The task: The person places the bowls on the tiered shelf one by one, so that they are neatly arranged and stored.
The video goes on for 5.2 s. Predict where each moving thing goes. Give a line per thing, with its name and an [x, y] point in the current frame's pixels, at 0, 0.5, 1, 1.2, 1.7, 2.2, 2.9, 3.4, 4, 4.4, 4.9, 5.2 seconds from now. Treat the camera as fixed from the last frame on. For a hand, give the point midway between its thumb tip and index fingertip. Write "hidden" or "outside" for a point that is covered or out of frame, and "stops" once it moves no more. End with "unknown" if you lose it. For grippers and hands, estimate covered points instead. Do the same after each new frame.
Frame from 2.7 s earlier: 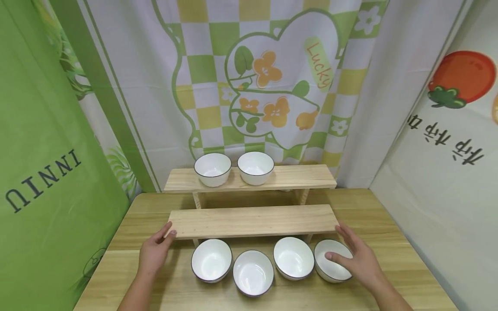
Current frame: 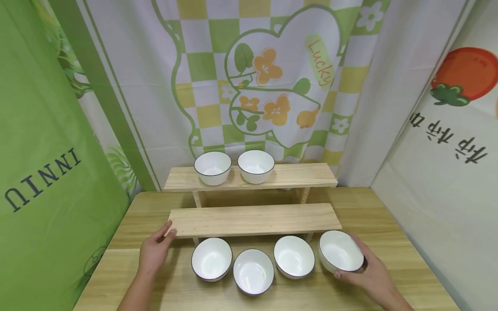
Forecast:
white bowl with dark rim: [341, 253] [338, 245] [333, 233] [330, 227] [324, 212] [319, 201] [314, 186] [310, 179] [302, 172] [300, 169] stops
right hand: [346, 250] [344, 242] [339, 231] [336, 225] [330, 210] [326, 199] [320, 183] [316, 177] [310, 170] [307, 167] stops

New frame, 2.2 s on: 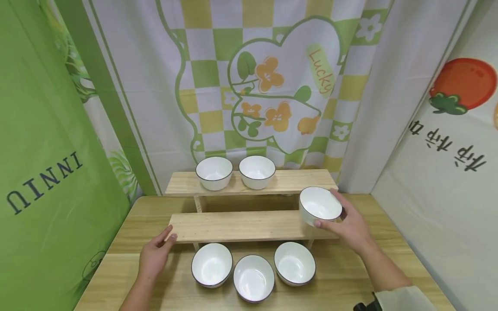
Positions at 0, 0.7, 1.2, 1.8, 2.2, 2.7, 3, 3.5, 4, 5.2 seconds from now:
white bowl with dark rim: [320, 206] [315, 191] [310, 184] [303, 178] [301, 175] stops
right hand: [327, 204] [321, 189] [317, 182] [311, 175] [308, 172] [306, 170] [308, 171] [314, 175] [321, 181] [327, 206]

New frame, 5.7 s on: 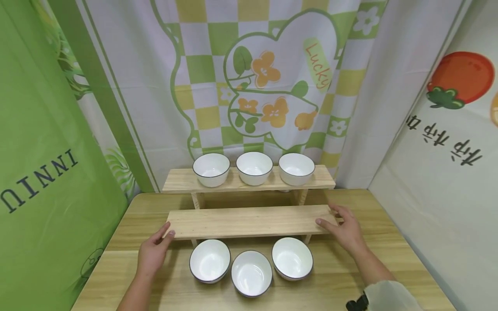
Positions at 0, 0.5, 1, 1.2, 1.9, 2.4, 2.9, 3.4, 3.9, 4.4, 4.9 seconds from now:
left hand: [176, 225] [176, 225] [176, 225] [176, 228] [190, 245] [203, 256] [209, 260] [211, 259] [211, 259] [211, 260] [215, 255]

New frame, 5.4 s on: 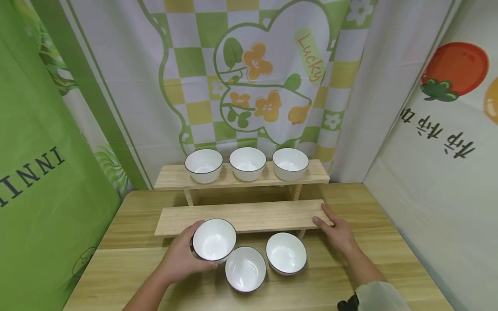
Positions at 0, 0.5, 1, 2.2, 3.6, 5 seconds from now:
white bowl with dark rim: [214, 241] [222, 232] [232, 227] [252, 217] [277, 212] [292, 211]
left hand: [215, 241] [223, 231] [235, 227] [252, 215] [276, 210] [291, 209]

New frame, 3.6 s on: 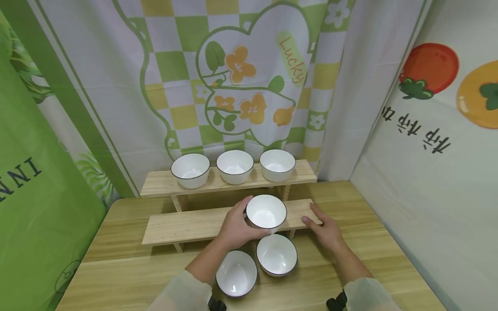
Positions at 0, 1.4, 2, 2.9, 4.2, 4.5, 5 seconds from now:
white bowl with dark rim: [265, 213] [281, 212] stops
left hand: [265, 212] [280, 210] [281, 209] [273, 210] [241, 232] [238, 240] [234, 255]

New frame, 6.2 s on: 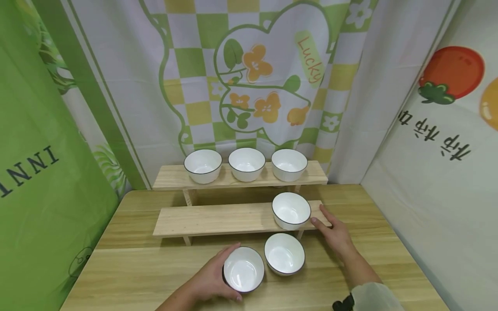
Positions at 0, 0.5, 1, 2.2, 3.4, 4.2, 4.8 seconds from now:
white bowl with dark rim: [244, 270] [243, 268] [241, 259] [242, 227] [249, 214] stops
left hand: [245, 266] [245, 266] [242, 256] [244, 224] [251, 211] [249, 211] [241, 217]

